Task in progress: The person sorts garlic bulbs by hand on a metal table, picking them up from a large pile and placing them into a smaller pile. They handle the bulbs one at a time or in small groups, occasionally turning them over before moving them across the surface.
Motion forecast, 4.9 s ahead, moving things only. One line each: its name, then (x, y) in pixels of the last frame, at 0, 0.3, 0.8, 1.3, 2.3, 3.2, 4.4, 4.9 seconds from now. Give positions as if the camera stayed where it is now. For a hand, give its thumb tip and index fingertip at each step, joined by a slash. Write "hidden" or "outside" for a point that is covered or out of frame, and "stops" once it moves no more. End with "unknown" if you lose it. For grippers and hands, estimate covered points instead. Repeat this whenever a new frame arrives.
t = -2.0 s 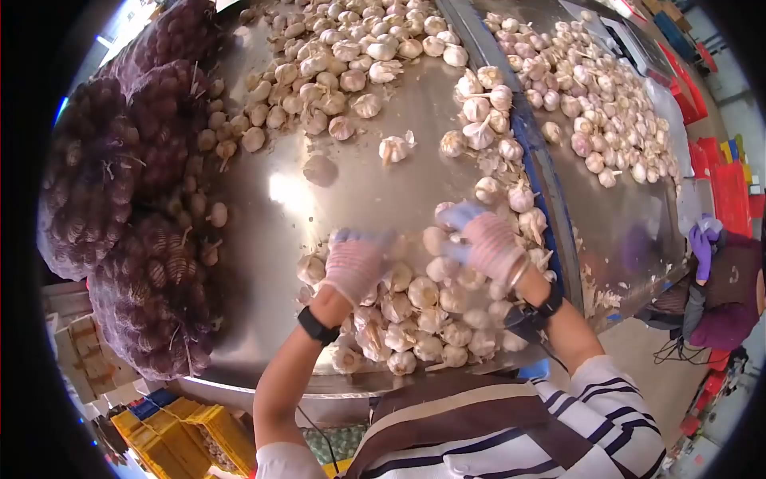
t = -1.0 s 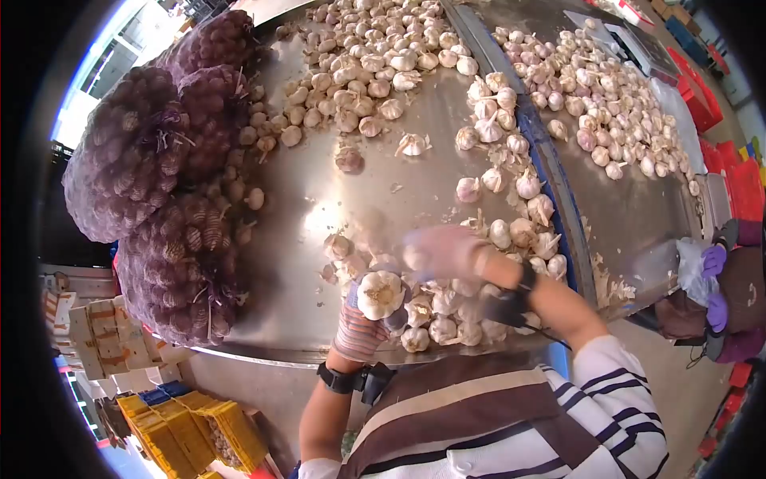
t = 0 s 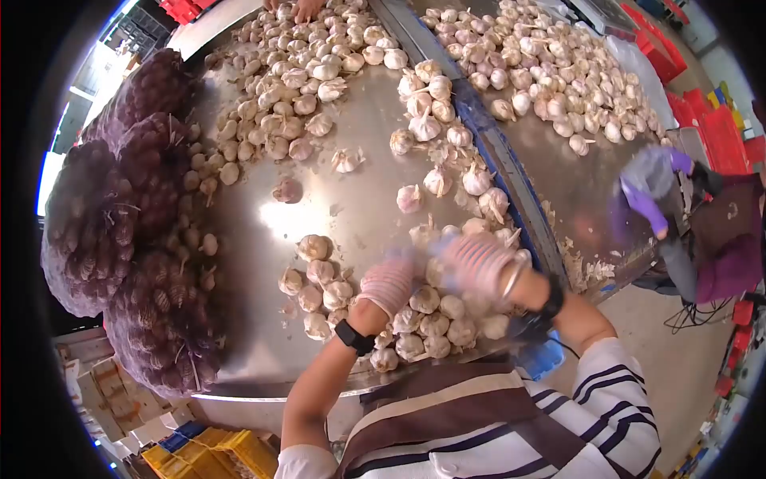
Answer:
large pinkish garlic bulb: (386, 270) (374, 266) (368, 307) (381, 340) (426, 329) (402, 308) (383, 289) (383, 289)
small pink garlic bulb: (409, 199) (409, 199) (409, 199) (409, 199) (409, 199) (409, 199) (432, 182) hidden
white garlic bulb: (438, 182) (438, 182) (438, 182) (438, 182) (438, 182) (438, 182) (408, 147) (451, 207)
purple-tinged garlic bulb: (476, 181) (476, 181) (476, 181) (476, 181) (476, 181) (476, 181) hidden (487, 211)
left hand: (414, 282)/(407, 259) (382, 280)/(375, 246) (355, 314)/(368, 294) (352, 343)/(361, 326) (409, 329)/(408, 322) (385, 298)/(385, 289) (414, 148)/(404, 128) (465, 228)/(444, 183)
right hand: (444, 269)/(437, 250) (445, 280)/(439, 263) (424, 246)/(418, 238) (432, 305)/(417, 297) (463, 325)/(462, 315) (530, 369)/(513, 314) (439, 186)/(440, 181) (504, 195)/(461, 199)

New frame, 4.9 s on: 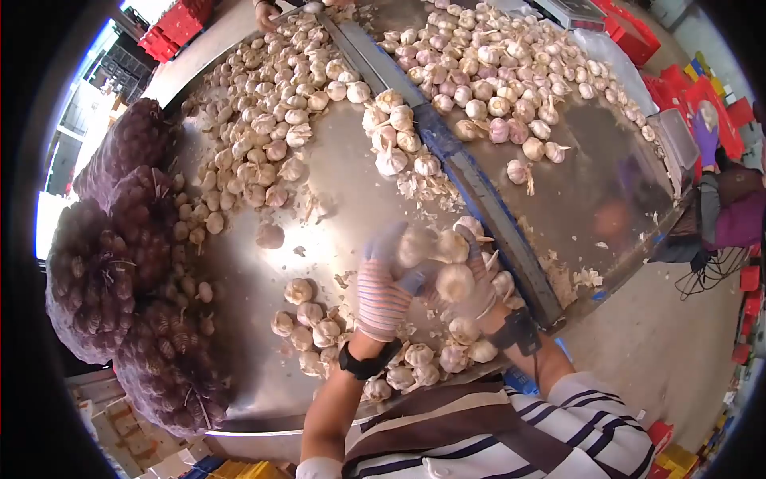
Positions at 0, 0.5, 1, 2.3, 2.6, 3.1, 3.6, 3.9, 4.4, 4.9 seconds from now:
white garlic bulb: (415, 247) (516, 132) hidden hidden hidden hidden hidden hidden hidden hidden
purple-tinged garlic bulb: (451, 247) (488, 129) hidden hidden hidden hidden hidden hidden hidden hidden
garlic bulb with pointed stem: (469, 230) (469, 230) (469, 230) (469, 230) (469, 230) (469, 230) (469, 230) (469, 230) (485, 243) (503, 257)
left hand: (429, 267)/(404, 226) (361, 222)/(347, 194) (380, 182)/(373, 163) (402, 335)/(380, 275) (440, 329)/(406, 269) (429, 289)/(427, 265) (458, 276)/(467, 251) (439, 297)/(435, 268) (373, 292)/(402, 287) (461, 292)/(449, 253)
right hand: (466, 229)/(425, 237) (536, 100)/(516, 103) (400, 162)/(397, 145) (426, 283)/(407, 285) (432, 289)/(403, 286) (596, 178)/(591, 167) (492, 282)/(502, 260) (470, 259)/(471, 250) (473, 250)/(468, 237) (539, 259)/(496, 247)

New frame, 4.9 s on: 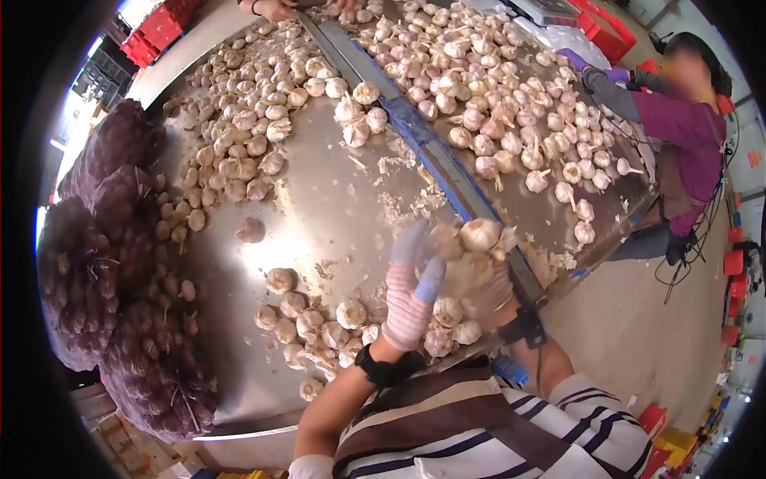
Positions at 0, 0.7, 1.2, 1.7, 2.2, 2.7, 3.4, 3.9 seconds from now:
white garlic bulb: hidden hidden (430, 306) (431, 304) (527, 322) (490, 293) (480, 288) hidden
left hand: (440, 260)/(426, 226) (432, 259)/(438, 263) (420, 268)/(437, 287) (423, 292)/(431, 287) (467, 312)/(457, 271) (442, 331)/(443, 297) (457, 349)/(442, 307) (412, 338)/(413, 328)
right hand: (515, 235)/(472, 224) (472, 282)/(480, 266) (496, 306)/(493, 296) (533, 232)/(514, 215) (521, 340)/(507, 307) (482, 300)/(474, 289) (501, 274)/(458, 287) (465, 292)/(454, 275)

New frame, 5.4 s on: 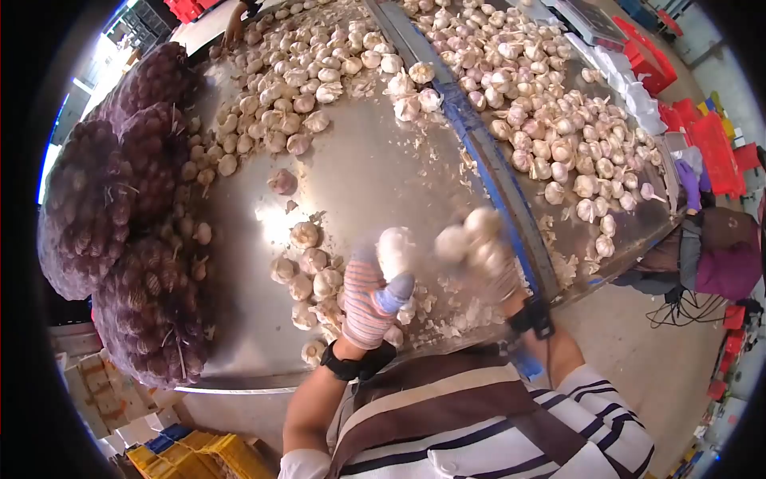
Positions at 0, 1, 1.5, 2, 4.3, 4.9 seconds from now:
white garlic bulb: hidden hidden (287, 282) (349, 291) hidden hidden
white garlic bulb: hidden hidden hidden hidden (296, 286) (273, 333)
left hand: (415, 277)/(395, 232) (289, 269)/(284, 256) (265, 262)/(286, 264) (337, 294)/(345, 280) (302, 293)/(292, 271) (250, 311)/(268, 315)
right hand: (499, 218)/(467, 213) (349, 313)/(351, 294) (473, 342)/(462, 318) (348, 312)/(341, 282) (632, 272)/(634, 252) (332, 294)/(318, 288)

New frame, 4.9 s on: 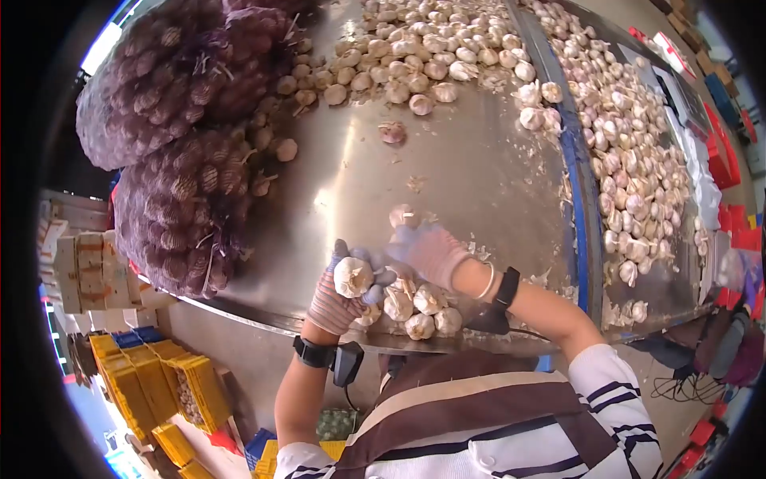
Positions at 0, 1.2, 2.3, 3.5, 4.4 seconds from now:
white garlic bulb: (353, 277) (390, 268) hidden hidden hidden
left hand: (332, 244)/(358, 256) (408, 291)/(392, 242) (456, 288)/(462, 257) (367, 301)/(379, 297) (458, 340)/(457, 283)
right hand: (415, 259)/(403, 248) (467, 225)/(420, 229) (572, 332)/(551, 313) (402, 316)/(391, 298) (484, 310)/(459, 314)

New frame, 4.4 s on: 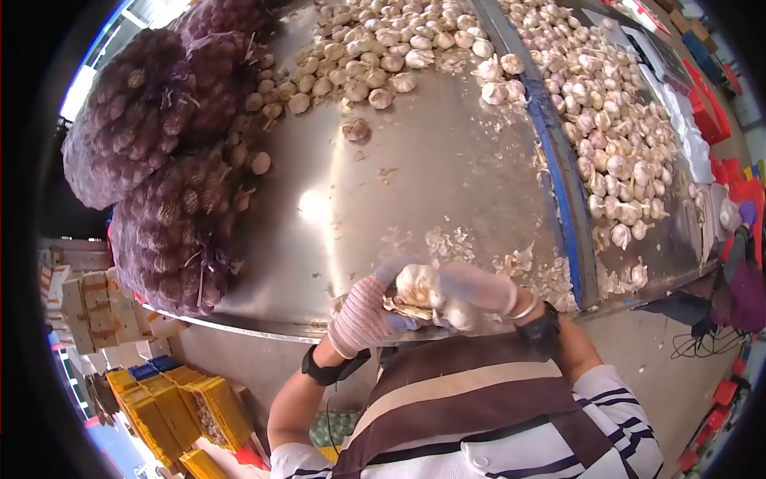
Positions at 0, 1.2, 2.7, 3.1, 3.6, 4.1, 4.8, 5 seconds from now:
cream garlic bulb: (408, 317) (408, 317) (389, 313) (368, 315) (394, 286) hidden hidden hidden
cream garlic bulb: (431, 307) (431, 307) (431, 307) (415, 314) (471, 256) (602, 144) hidden hidden
loose garlic skins: (452, 245) (452, 245) (452, 245) (452, 245) (452, 245) (452, 245) (548, 292) (599, 334)
left hand: (428, 324)/(420, 266) (388, 312)/(395, 285) (405, 332)/(397, 289) (388, 322)/(385, 296) (401, 268)/(407, 265) (449, 240)/(439, 198) (549, 315)/(557, 293) (581, 352)/(602, 330)
right hand: (446, 290)/(429, 298) (567, 353)/(554, 332) (526, 345)/(522, 341) (445, 321)/(415, 312) (478, 245)/(445, 266) (627, 168)/(594, 143) (547, 300)/(552, 288) (591, 336)/(597, 317)

